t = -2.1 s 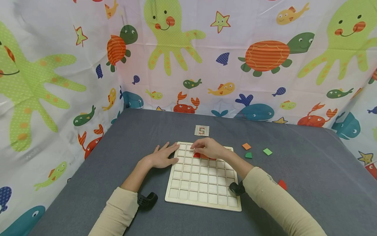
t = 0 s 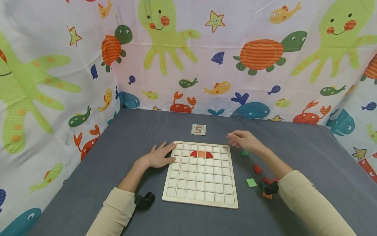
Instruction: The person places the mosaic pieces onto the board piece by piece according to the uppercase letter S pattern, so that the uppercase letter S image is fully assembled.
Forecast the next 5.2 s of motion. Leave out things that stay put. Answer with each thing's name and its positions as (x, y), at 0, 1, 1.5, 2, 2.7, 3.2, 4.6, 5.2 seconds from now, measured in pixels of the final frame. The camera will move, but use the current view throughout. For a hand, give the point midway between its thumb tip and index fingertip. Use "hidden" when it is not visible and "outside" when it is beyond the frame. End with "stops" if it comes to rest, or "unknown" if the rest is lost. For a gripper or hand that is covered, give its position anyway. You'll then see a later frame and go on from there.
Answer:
light green square tile: (252, 182) (252, 182) (252, 182) (252, 182) (251, 182) (253, 181) (224, 163) (213, 160)
right hand: (229, 136) (244, 147) (245, 158) (246, 169) (247, 179) (248, 180) (225, 161) (214, 159)

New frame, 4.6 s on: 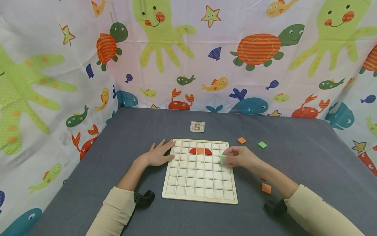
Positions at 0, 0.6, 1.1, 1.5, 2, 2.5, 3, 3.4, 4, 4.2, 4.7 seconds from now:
light green square tile: (223, 159) (211, 157) (203, 157) (197, 157) (194, 157) stops
right hand: (224, 157) (213, 156) (205, 155) (199, 155) (196, 154) (196, 156) (194, 156) (194, 156) (197, 148) (204, 142) (221, 133)

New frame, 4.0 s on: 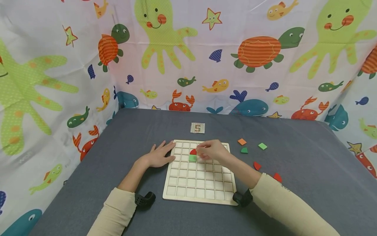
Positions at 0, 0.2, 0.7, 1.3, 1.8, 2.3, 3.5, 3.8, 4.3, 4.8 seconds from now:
right hand: (198, 149) (204, 144) (221, 135) (238, 142) (248, 147) (253, 151) (253, 163) (254, 164) (254, 163) (251, 159)

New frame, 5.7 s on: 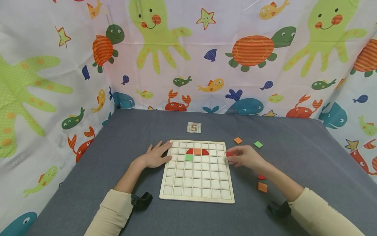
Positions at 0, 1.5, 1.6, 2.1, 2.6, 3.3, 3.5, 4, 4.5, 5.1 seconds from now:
red quarter-circle tile: (230, 155) (199, 161) (197, 162) (192, 163) (191, 163) stops
right hand: (228, 155) (198, 163) (196, 163) (192, 164) (191, 164) (189, 163) (190, 163) (189, 163) (189, 164) (194, 157)

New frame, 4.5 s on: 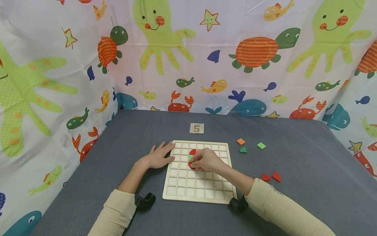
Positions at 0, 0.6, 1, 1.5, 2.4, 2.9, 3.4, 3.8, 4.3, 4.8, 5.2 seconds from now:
right hand: (192, 164) (197, 158) (205, 151) (218, 145) (235, 138) (242, 135) (245, 132) (241, 136) (239, 138) stops

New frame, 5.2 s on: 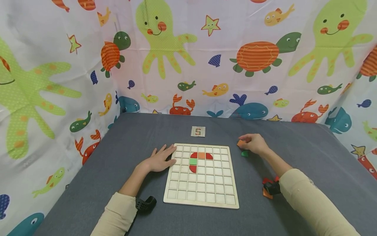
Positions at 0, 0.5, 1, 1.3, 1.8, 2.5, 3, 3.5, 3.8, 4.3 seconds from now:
orange square tile: (241, 144) (240, 143) (239, 149) (239, 154) (239, 160) (233, 164) (226, 163) (217, 164) (211, 165) (205, 168)
right hand: (240, 142) (240, 141) (240, 146) (239, 151) (239, 158) (234, 161) (227, 160) (218, 161) (214, 163) (208, 165)

